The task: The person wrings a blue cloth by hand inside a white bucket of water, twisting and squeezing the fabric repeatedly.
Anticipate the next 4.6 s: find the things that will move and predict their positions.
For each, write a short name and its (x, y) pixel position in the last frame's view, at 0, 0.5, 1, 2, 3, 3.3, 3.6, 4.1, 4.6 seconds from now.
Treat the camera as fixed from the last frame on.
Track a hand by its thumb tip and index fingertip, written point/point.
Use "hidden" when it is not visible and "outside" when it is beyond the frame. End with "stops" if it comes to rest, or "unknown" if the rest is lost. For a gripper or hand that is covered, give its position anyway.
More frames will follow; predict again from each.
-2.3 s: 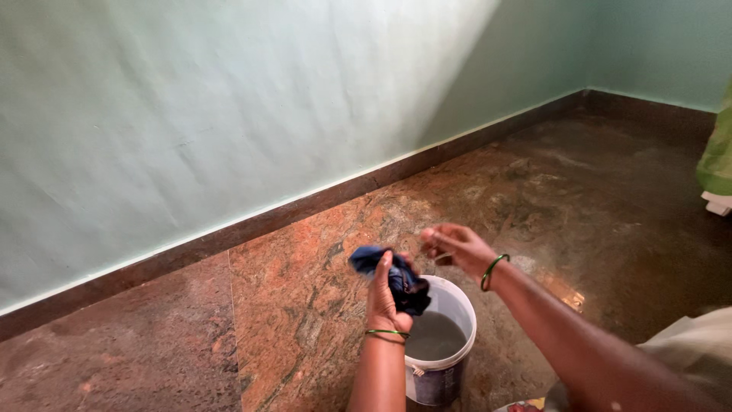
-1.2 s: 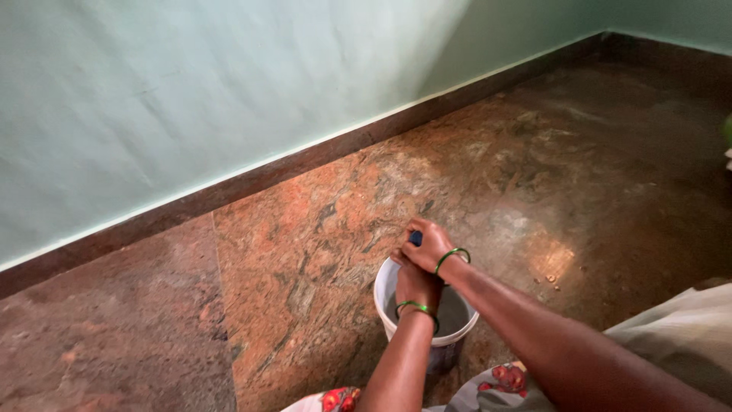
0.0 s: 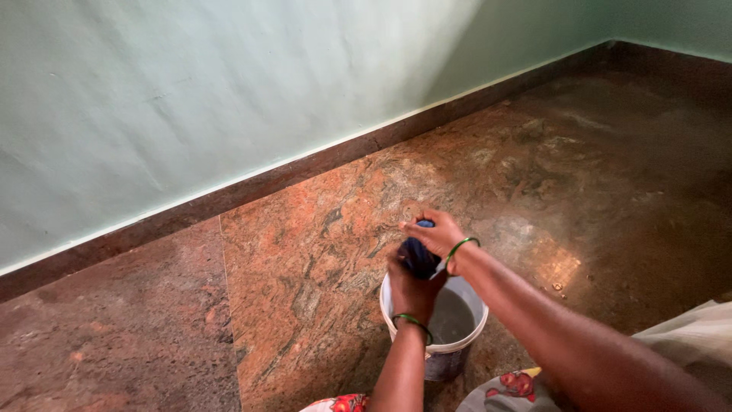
dark blue cloth: (420, 254) (416, 251) (468, 242) (426, 273) (449, 279) (448, 277) (457, 281) (453, 286) (422, 254)
left hand: (448, 266)/(408, 249) (429, 248)/(435, 248) (471, 243)/(496, 235) (442, 285)/(418, 283) (480, 304)/(453, 296) (481, 296)/(424, 264) (483, 293)/(462, 290) (443, 275)/(465, 273) (436, 266)/(448, 261)
right hand: (397, 228)/(409, 234) (429, 205)/(408, 202) (462, 198)/(434, 194) (413, 260)/(415, 260) (434, 237)/(437, 248) (423, 241)/(430, 253) (424, 234)/(428, 250) (427, 223)/(417, 241) (446, 184)/(403, 189)

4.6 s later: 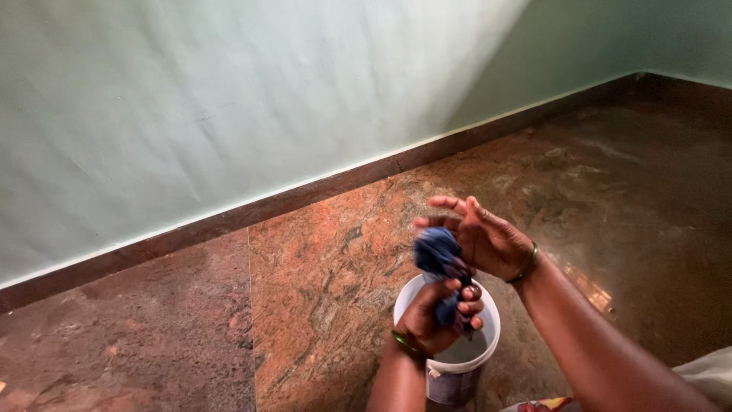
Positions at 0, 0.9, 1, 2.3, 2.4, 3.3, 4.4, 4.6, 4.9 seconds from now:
dark blue cloth: (444, 272) (451, 282) (451, 289) (496, 275) (481, 272) (462, 303) (466, 296) (457, 273) (445, 293)
left hand: (457, 284)/(469, 281) (472, 291)/(444, 292) (466, 300)/(437, 297) (494, 272)/(515, 274) (494, 274)/(507, 272) (485, 313)/(470, 304) (483, 302)/(458, 300) (425, 267)/(423, 279) (420, 270)/(443, 275)
right hand: (470, 209)/(430, 211) (435, 268)/(433, 268) (438, 275)/(439, 275) (497, 226)/(471, 208) (466, 237)/(448, 232) (445, 280)/(447, 288) (454, 270)/(456, 277) (473, 247)/(477, 252) (438, 301)/(440, 281)

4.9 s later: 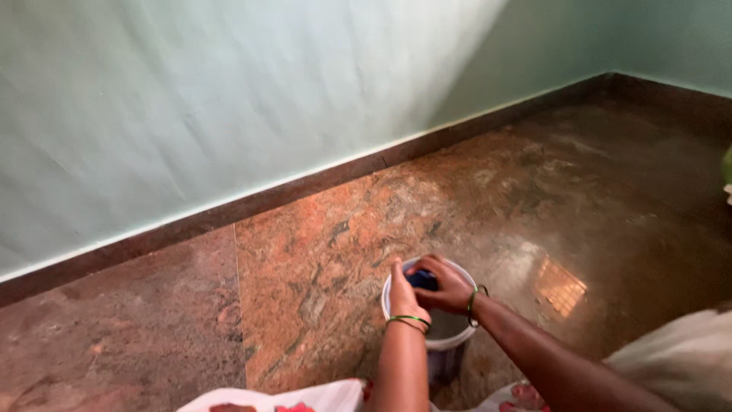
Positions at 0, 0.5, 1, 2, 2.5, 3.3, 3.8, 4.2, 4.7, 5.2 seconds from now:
dark blue cloth: (422, 280) (434, 257) (453, 269) (432, 290) (417, 272) (452, 273) (423, 287) (435, 289) (430, 251) (464, 258)
left hand: (399, 260)/(421, 264) (423, 256)/(432, 249) (452, 261)/(461, 272) (447, 308)/(415, 293) (398, 268)/(415, 271) (453, 263)/(464, 266) (446, 301)/(414, 293) (458, 304)/(424, 288) (446, 256)/(453, 254) (461, 270)/(491, 258)
right hand: (416, 288)/(417, 269) (441, 236)/(444, 220) (441, 242)/(431, 233) (420, 276)/(421, 268) (412, 256)/(419, 242) (433, 237)/(416, 222) (411, 274)/(406, 265) (419, 263)/(422, 262) (457, 200)/(420, 208) (476, 207)/(424, 190)

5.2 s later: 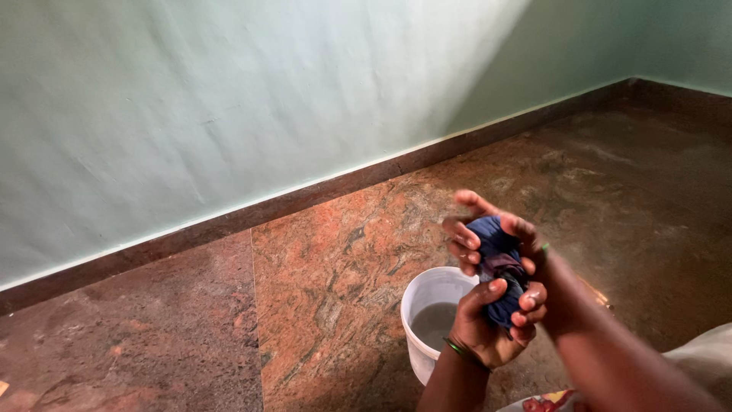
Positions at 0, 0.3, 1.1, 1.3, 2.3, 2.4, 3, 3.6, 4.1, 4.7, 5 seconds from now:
dark blue cloth: (499, 269) (489, 261) (461, 305) (461, 306) (466, 301) (460, 293) (478, 285) (453, 289) (457, 297) (459, 296) (467, 296)
left hand: (494, 281)/(526, 270) (502, 273)/(502, 276) (473, 319)/(464, 317) (474, 320)/(465, 319) (489, 315)/(459, 307) (478, 304)/(461, 302) (480, 288)/(499, 291) (474, 302)/(443, 299) (472, 308)/(441, 304) (477, 315)/(443, 305) (482, 314)/(447, 303)
right hand: (513, 216)/(457, 197) (460, 241)/(441, 232) (448, 276)/(447, 281) (449, 277)/(449, 283) (453, 271)/(456, 281) (443, 256)/(445, 266) (486, 252)/(434, 216) (438, 280)/(440, 271) (443, 284)/(450, 276) (445, 285)/(452, 278) (455, 278)/(467, 280)

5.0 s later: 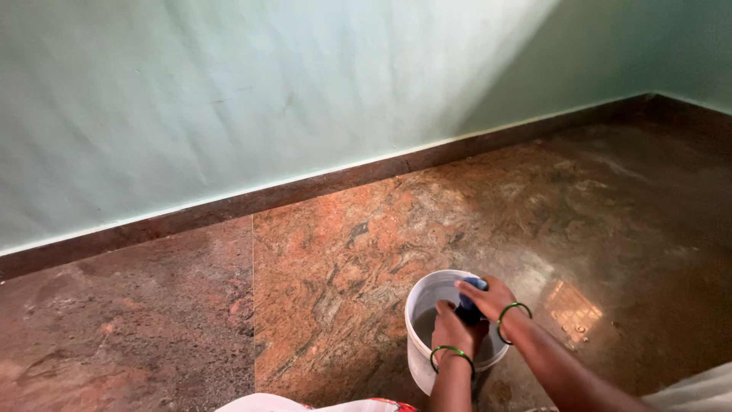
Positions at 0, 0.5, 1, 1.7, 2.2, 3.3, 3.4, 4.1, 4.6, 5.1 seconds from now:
dark blue cloth: (470, 302) (447, 291) (478, 300) (487, 299) (466, 261) (467, 308) (456, 314) (445, 301) (482, 284) (459, 271)
left hand: (485, 322)/(449, 308) (426, 277)/(448, 286) (477, 282)/(477, 282) (484, 291)/(479, 296) (482, 258)/(460, 250) (510, 350)/(505, 344) (508, 351)/(502, 345) (496, 354)/(493, 352) (501, 342)/(506, 344) (428, 258)/(471, 264)
right hand: (459, 283)/(470, 286) (449, 276)/(450, 272) (478, 259)/(464, 258) (467, 268)/(476, 264) (479, 235)/(473, 225) (444, 292)/(429, 293) (441, 296)/(426, 295) (424, 274)/(417, 276) (465, 270)/(463, 258) (469, 282)/(453, 246)

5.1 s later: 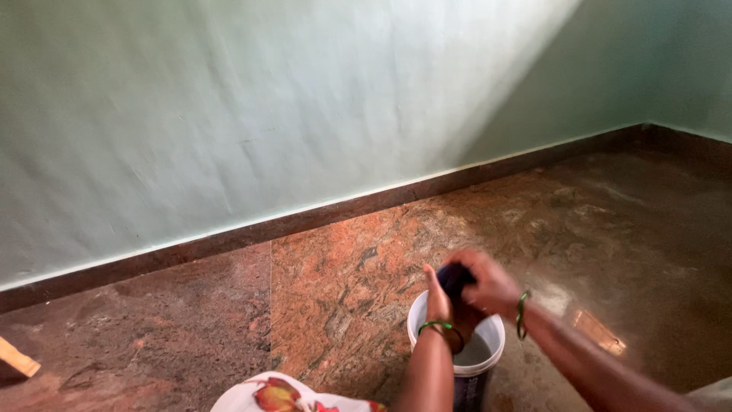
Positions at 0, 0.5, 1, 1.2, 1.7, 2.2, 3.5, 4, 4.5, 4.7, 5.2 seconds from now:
dark blue cloth: (455, 284) (479, 281) (490, 319) (486, 318) (481, 296) (518, 291) (469, 328) (482, 326) (502, 290) (495, 291) (478, 292)
left hand: (428, 272)/(468, 279) (483, 283)/(492, 275) (518, 338)/(515, 340) (505, 335)/(470, 325) (495, 310)/(471, 299) (499, 282)/(542, 293) (481, 334)/(459, 325) (480, 338)/(464, 320) (503, 294)/(521, 293) (502, 295)/(523, 291) (500, 303)/(490, 309)
right hand: (464, 293)/(449, 261) (489, 250)/(476, 251) (466, 287)/(468, 282) (475, 290)/(476, 284) (489, 249)/(488, 259) (557, 224)/(499, 214) (457, 306)/(455, 295) (473, 298)/(471, 294) (512, 244)/(463, 236) (501, 265)/(456, 238) (460, 291)/(475, 266)

